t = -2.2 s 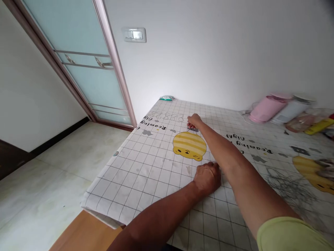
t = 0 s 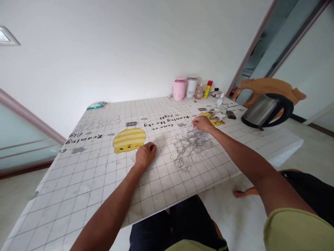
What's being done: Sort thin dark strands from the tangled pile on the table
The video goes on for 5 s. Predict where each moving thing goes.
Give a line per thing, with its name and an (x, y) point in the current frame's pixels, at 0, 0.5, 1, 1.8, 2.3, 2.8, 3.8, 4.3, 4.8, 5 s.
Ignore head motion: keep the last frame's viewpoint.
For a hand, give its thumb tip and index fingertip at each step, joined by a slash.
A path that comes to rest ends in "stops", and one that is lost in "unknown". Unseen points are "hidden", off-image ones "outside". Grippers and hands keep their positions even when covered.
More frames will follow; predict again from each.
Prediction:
thin dark strand: (192, 127) (185, 128) (174, 128) (178, 123) (146, 140) (149, 138) (156, 142) (152, 144) stops
left hand: (155, 146)/(155, 150) (154, 147)/(155, 150) (154, 148)/(156, 150) (153, 142)/(154, 144) (144, 136)/(147, 135) (147, 138)/(150, 140) (156, 146)/(158, 149) (153, 141)/(151, 149) stops
right hand: (193, 123)/(192, 126) (187, 127)/(185, 125) (178, 128)/(177, 130) (178, 116)/(182, 116) (148, 136)/(152, 137) (152, 133)/(150, 134) (157, 134)/(159, 135) (153, 142)/(154, 146) (155, 146)/(155, 149) (154, 146)/(155, 149)

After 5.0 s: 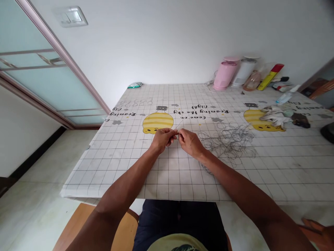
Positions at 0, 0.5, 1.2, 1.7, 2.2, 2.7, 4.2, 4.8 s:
thin dark strand: (178, 132) (182, 129) (181, 130) (180, 131) (178, 130) (177, 128) stops
left hand: (180, 129)/(176, 136) (179, 127)/(180, 130) (181, 129)/(181, 132) (179, 128)/(179, 130) (178, 129)/(179, 130) (177, 128)/(176, 131) (165, 121)/(170, 123) (174, 124)/(174, 123)
right hand: (181, 135)/(180, 139) (185, 131)/(185, 133) (181, 131)/(183, 135) (180, 132)/(181, 136) (178, 132)/(178, 136) (180, 129)/(178, 129) (187, 122)/(188, 127) (188, 121)/(186, 125)

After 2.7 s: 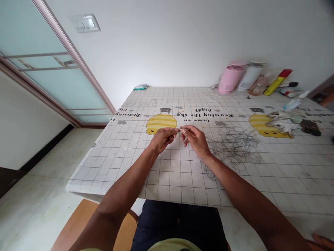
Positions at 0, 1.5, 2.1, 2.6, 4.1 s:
left hand: (180, 130)/(179, 133) (169, 122)/(174, 125) (177, 125)/(177, 125) (174, 125)/(175, 124) (180, 129)/(182, 130)
right hand: (183, 131)/(180, 131) (190, 124)/(191, 129) (191, 123)/(189, 127) (188, 126)/(184, 130) (186, 133)/(187, 127)

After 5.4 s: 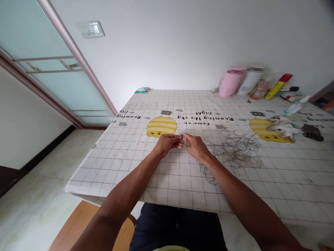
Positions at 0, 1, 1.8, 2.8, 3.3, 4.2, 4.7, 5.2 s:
thin dark strand: (183, 137) (179, 130) (178, 136) (185, 134) (184, 136) (183, 136) (183, 133) (164, 111)
left hand: (184, 137)/(183, 139) (175, 128)/(176, 126) (174, 130)/(178, 130) (182, 133)/(183, 137) (185, 136)/(184, 140) (182, 133)/(180, 137) (176, 135)/(177, 138) (180, 140)/(181, 141)
right hand: (187, 141)/(181, 138) (188, 139)/(180, 133) (185, 143)/(175, 140) (189, 133)/(185, 133) (187, 137)/(183, 140) (184, 135)/(188, 142) (182, 129)/(185, 135) (160, 112)/(163, 114)

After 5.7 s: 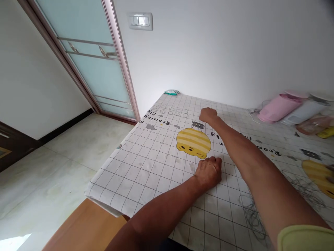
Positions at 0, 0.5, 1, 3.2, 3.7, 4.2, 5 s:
right hand: (196, 117)/(200, 116) (201, 108)/(201, 108) (190, 119)/(190, 113) unknown

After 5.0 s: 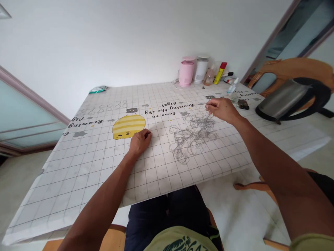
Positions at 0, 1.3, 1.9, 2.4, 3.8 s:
thin dark strand: (206, 112) (166, 123) (152, 130) (156, 130) (141, 137)
left hand: (150, 135)/(151, 136) (155, 129)/(156, 126) (150, 127)/(151, 132) (152, 127)/(152, 131) unknown
right hand: (206, 107)/(206, 110) (166, 119)/(168, 123) (152, 128)/(156, 131) (160, 122)/(161, 127) (152, 140)/(138, 142)

